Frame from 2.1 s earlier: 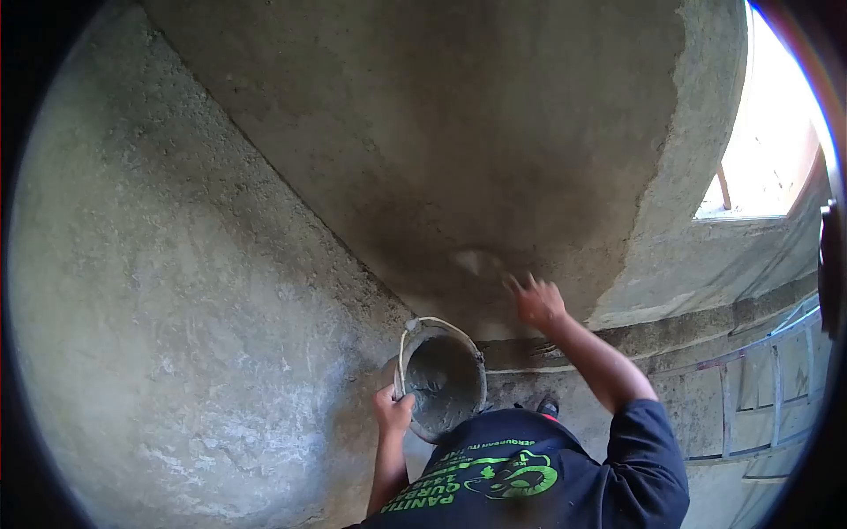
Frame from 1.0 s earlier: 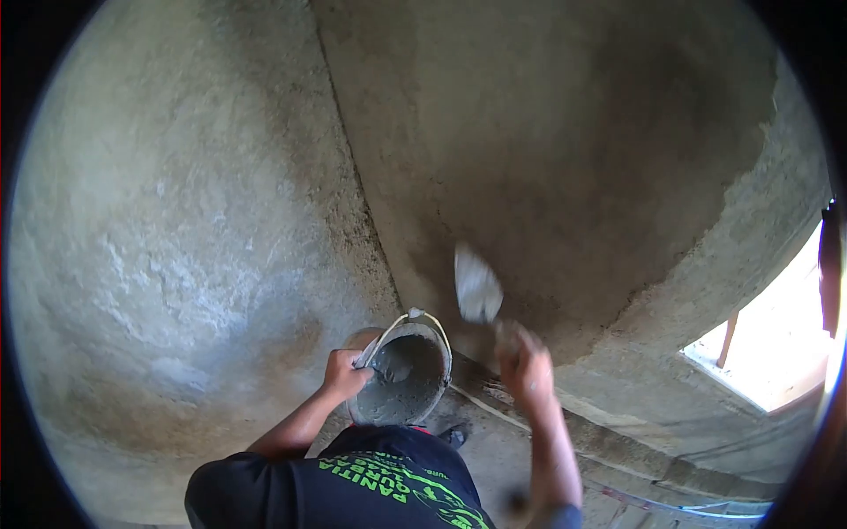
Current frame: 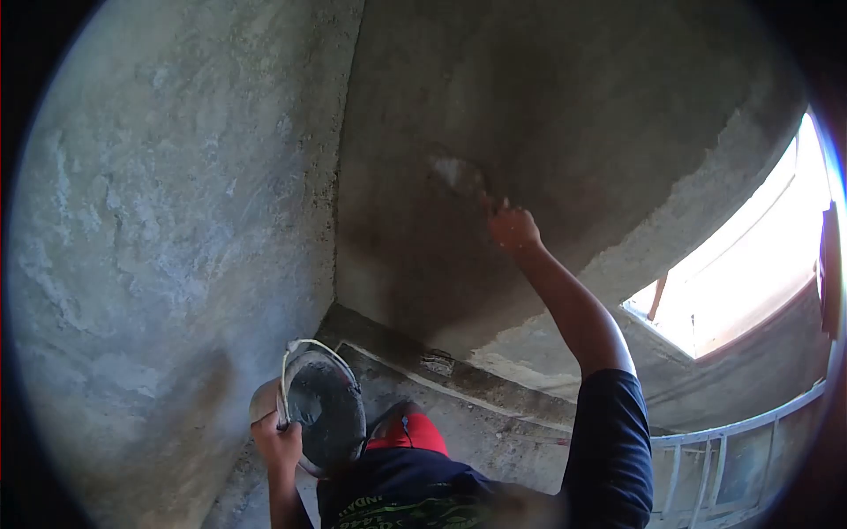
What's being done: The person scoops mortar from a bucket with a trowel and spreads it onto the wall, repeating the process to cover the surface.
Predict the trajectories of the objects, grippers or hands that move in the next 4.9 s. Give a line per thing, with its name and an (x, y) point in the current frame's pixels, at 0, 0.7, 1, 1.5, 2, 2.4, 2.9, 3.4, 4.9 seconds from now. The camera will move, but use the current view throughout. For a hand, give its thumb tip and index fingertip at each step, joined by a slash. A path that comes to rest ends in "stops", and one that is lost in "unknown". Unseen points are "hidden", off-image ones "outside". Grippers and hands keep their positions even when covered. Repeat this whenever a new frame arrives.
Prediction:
mortar bucket with wire handle: (324, 411) (292, 433) (297, 427) (304, 419) (326, 370) (377, 325) (395, 321) (390, 325) (359, 342)
pointed masonry trowel: (466, 180) (536, 45) (472, 150) (470, 386) (371, 373) (373, 349) (378, 325) (381, 316) (458, 284)
left hand: (291, 425)/(287, 421) (261, 449)/(254, 450) (265, 444)/(256, 448) (272, 435)/(264, 434) (288, 383)/(282, 386) (330, 340)/(321, 345) (353, 331)/(346, 334) (342, 333)/(342, 331) (320, 349)/(315, 356)
right hand: (499, 220)/(487, 195) (547, 95)/(558, 74) (505, 202)/(496, 171) (472, 400)/(478, 403) (434, 382)/(427, 365) (414, 349)/(409, 345) (416, 337)/(406, 354) (416, 343)/(411, 339) (498, 318)/(485, 321)

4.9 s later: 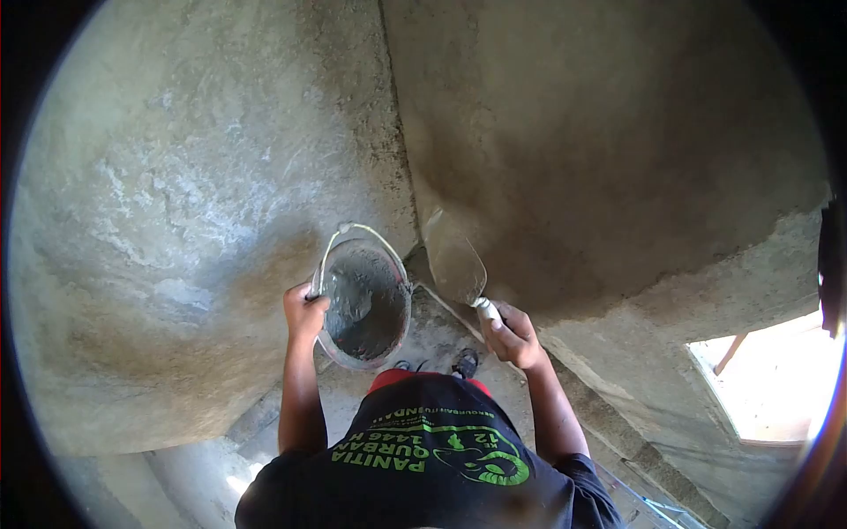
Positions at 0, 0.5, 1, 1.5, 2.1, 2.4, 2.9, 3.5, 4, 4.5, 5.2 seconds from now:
mortar bucket with wire handle: (363, 302) (377, 300) (339, 290) (347, 302) (354, 297) (353, 297) (389, 325) (420, 388) (393, 402) (412, 409) (418, 412)
pointed masonry trowel: (461, 271) (481, 162) (472, 191) (486, 145) (482, 200) (509, 157) (495, 221) (523, 244) (518, 185) (531, 89) (518, 121)
left hand: (324, 300)/(317, 305) (337, 294)/(332, 296) (314, 283)/(303, 282) (325, 295)/(314, 291) (332, 291)/(321, 287) (333, 290)/(322, 287) (364, 332)/(355, 333) (393, 399)/(384, 403) (375, 417)/(371, 418) (388, 422)/(385, 424) (400, 426)/(394, 432)
right hand: (492, 322)/(483, 319) (475, 225)/(492, 204) (449, 234)/(468, 221) (481, 197)/(497, 179) (461, 239)/(478, 228) (485, 214)/(502, 198) (502, 270)/(509, 244) (538, 288)/(544, 258) (542, 238)/(541, 206) (552, 162)/(566, 129) (546, 187)/(545, 149)

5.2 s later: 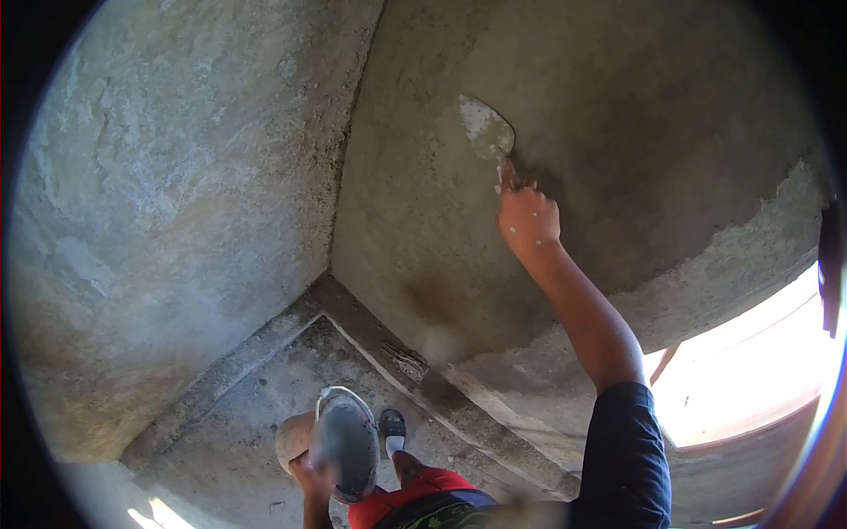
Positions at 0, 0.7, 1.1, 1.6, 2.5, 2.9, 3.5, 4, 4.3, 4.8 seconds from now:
mortar bucket with wire handle: (343, 444) (317, 448) (306, 451) (272, 428) (275, 420) (266, 413) (302, 444) (291, 439) (292, 440) (305, 452)
pointed masonry trowel: (491, 136) (495, 173) (494, 123) (366, 399) (265, 444) (362, 387) (486, 149) (493, 170) (466, 171) (457, 170)
left hand: (323, 461)/(317, 468) (294, 465)/(289, 468) (283, 464)/(277, 464) (244, 440)/(238, 437) (228, 429)/(212, 430) (221, 430)/(212, 421) (267, 453)/(257, 458) (261, 451)/(254, 454) (264, 452)/(258, 455) (277, 463)/(270, 467)
right hand: (506, 202)/(510, 167) (510, 235)/(513, 203) (503, 193)/(510, 162) (410, 433)/(406, 413) (312, 452)/(312, 453) (420, 421)/(394, 431) (519, 221)/(517, 180) (523, 249)/(525, 203) (496, 229)/(491, 195) (474, 234)/(473, 198)

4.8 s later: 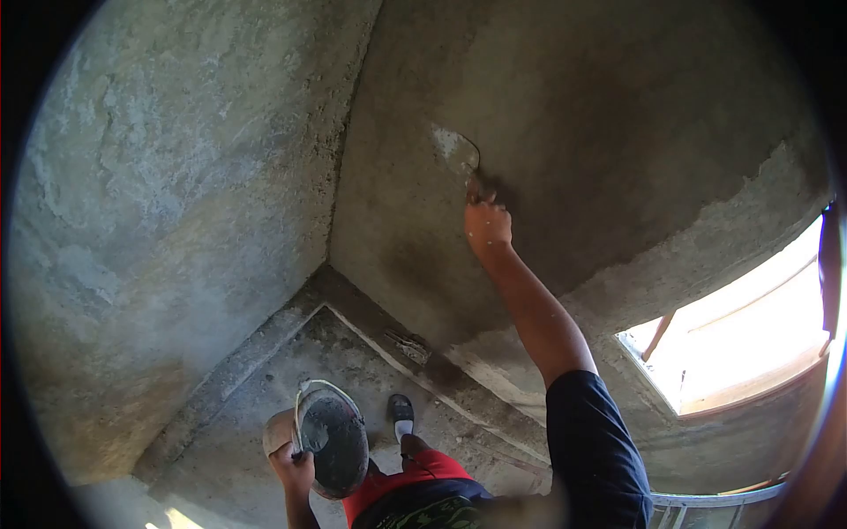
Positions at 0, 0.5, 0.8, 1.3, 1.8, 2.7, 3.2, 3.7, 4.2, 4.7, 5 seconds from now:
mortar bucket with wire handle: (330, 440) (320, 445) (323, 447) (327, 429) (363, 391) (404, 374) (398, 379) (387, 380) (385, 379) stops
pointed masonry trowel: (461, 156) (466, 141) (441, 227) (421, 402) (365, 404) (387, 371) (377, 384) (380, 381) (371, 383) (346, 414) (340, 395)
left hand: (303, 454)/(296, 460) (297, 463)/(291, 466) (297, 467)/(292, 471) (298, 436)/(291, 431) (301, 409)/(294, 418) (336, 377)/(333, 374) (329, 369)/(329, 360) (319, 365)/(320, 357) (319, 362)/(319, 362) (329, 372)/(321, 376) (320, 379)/(313, 381)
right hand: (479, 215)/(477, 182) (479, 213)/(484, 171) (449, 264)/(450, 243) (444, 434)/(445, 433) (424, 413)/(420, 397) (426, 400)/(421, 378) (420, 421)/(414, 401) (426, 415)/(420, 398) (412, 422)/(410, 412) (401, 421)/(383, 417) (395, 409)/(372, 411)

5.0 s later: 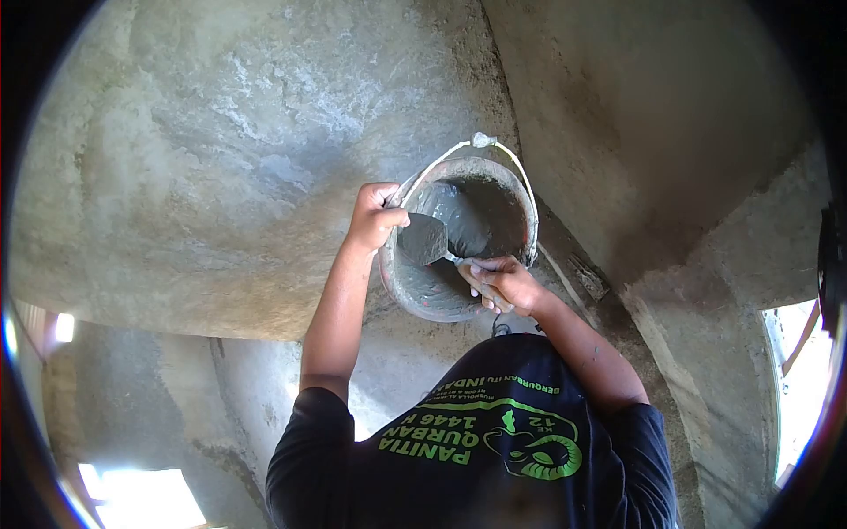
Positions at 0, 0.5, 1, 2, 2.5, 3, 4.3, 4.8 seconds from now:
mortar bucket with wire handle: (458, 239) (431, 238) (441, 298) (457, 295) (459, 303) (461, 303) (447, 313) (448, 313)
pointed masonry trowel: (433, 246) (490, 244) (558, 137) (590, 101) (601, 132) (595, 123) (575, 106) (573, 79)
left hand: (406, 218)/(398, 217) (383, 240)/(379, 238) (404, 293)/(396, 297) (426, 301)/(414, 302) (430, 307)/(418, 307) (430, 309)/(418, 310) (421, 319)/(410, 321) (420, 321)/(408, 323)
right hand: (474, 271)/(462, 272) (538, 281)/(515, 296) (561, 196)/(578, 169) (590, 150)/(604, 135) (589, 178)/(604, 161) (587, 171)/(601, 152) (580, 151)/(591, 130) (572, 134)/(587, 109)

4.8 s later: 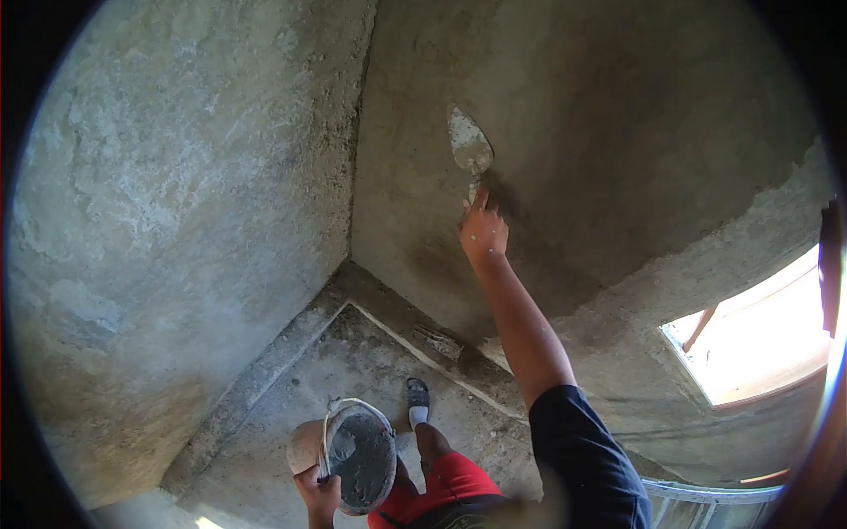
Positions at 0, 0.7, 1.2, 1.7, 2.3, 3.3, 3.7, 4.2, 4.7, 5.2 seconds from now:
mortar bucket with wire handle: (357, 458) (351, 464) (370, 467) (373, 463) (376, 459) (325, 342) (339, 296) (308, 276) (305, 269) (315, 263)
pointed masonry trowel: (471, 151) (467, 204) (491, 259) (485, 238) (483, 200) (416, 351) (333, 334) (301, 275) (303, 268) (296, 288)
left hand: (330, 478)/(319, 486) (323, 480)/(314, 489) (337, 483)/(328, 491) (343, 484)/(333, 492) (348, 476)/(339, 484) (272, 355)/(261, 361) (270, 295)/(247, 299) (244, 240)/(221, 233) (251, 213)/(243, 207) (258, 209)/(244, 205)
right hand: (464, 217)/(484, 187) (477, 264)/(493, 243) (508, 297)/(513, 273) (498, 285)/(503, 260) (501, 248)/(503, 224) (475, 378)/(469, 361) (387, 340)/(389, 337) (344, 311)/(347, 302) (344, 318)/(354, 305) (344, 326)/(355, 326)

